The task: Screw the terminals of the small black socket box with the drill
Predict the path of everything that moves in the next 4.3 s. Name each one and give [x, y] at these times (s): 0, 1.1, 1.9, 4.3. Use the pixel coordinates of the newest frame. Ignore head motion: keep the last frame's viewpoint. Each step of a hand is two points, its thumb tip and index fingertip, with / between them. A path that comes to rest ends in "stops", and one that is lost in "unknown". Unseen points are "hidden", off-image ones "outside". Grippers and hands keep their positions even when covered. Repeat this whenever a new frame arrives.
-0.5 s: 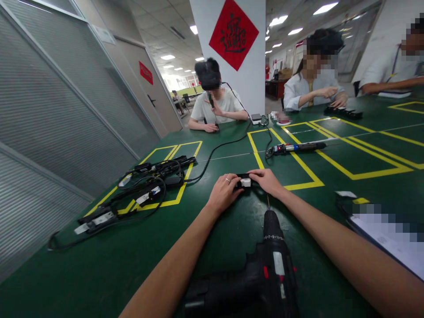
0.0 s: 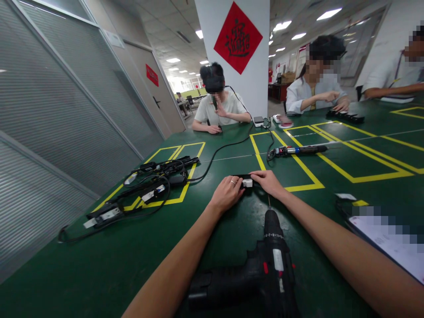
small black socket box with white terminals: [246, 182] hidden hidden [221, 203]
tiny black plastic clip: hidden [170, 220] [121, 232] [120, 236]
left hand: [228, 189]/[229, 181] [157, 222]/[160, 214] [108, 233]/[112, 235] [103, 256]/[93, 227]

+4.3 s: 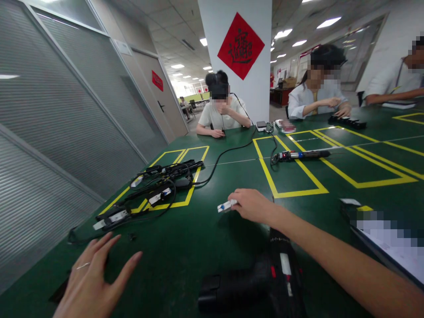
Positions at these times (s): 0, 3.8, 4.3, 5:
small black socket box with white terminals: [229, 206] [93, 267] [96, 267] [99, 266]
left hand: [118, 255]/[109, 227] [65, 258]/[73, 256] unknown
right hand: [217, 206]/[217, 206] [76, 260]/[73, 261] unknown

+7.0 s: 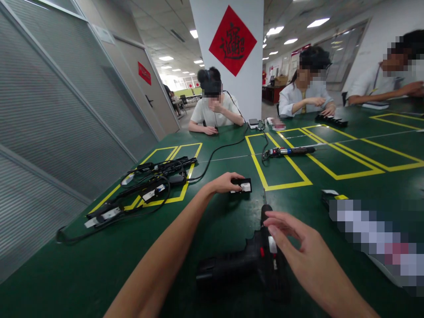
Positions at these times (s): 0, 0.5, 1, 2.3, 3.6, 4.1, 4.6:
black and red cordless drill: [268, 252] [267, 253] [275, 221] [304, 215] hidden [304, 222] [300, 219]
left hand: [225, 189]/[230, 180] [231, 281]/[235, 239] [252, 257]/[247, 234] [219, 193]/[224, 184] [222, 189]/[222, 183] stops

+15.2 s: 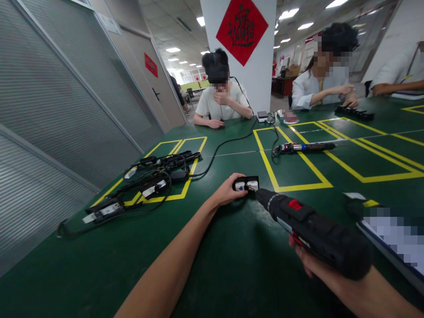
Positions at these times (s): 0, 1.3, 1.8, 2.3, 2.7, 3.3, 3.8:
right hand: [283, 251]/[277, 249] [283, 237]/[289, 263] [282, 244]/[286, 258] unknown

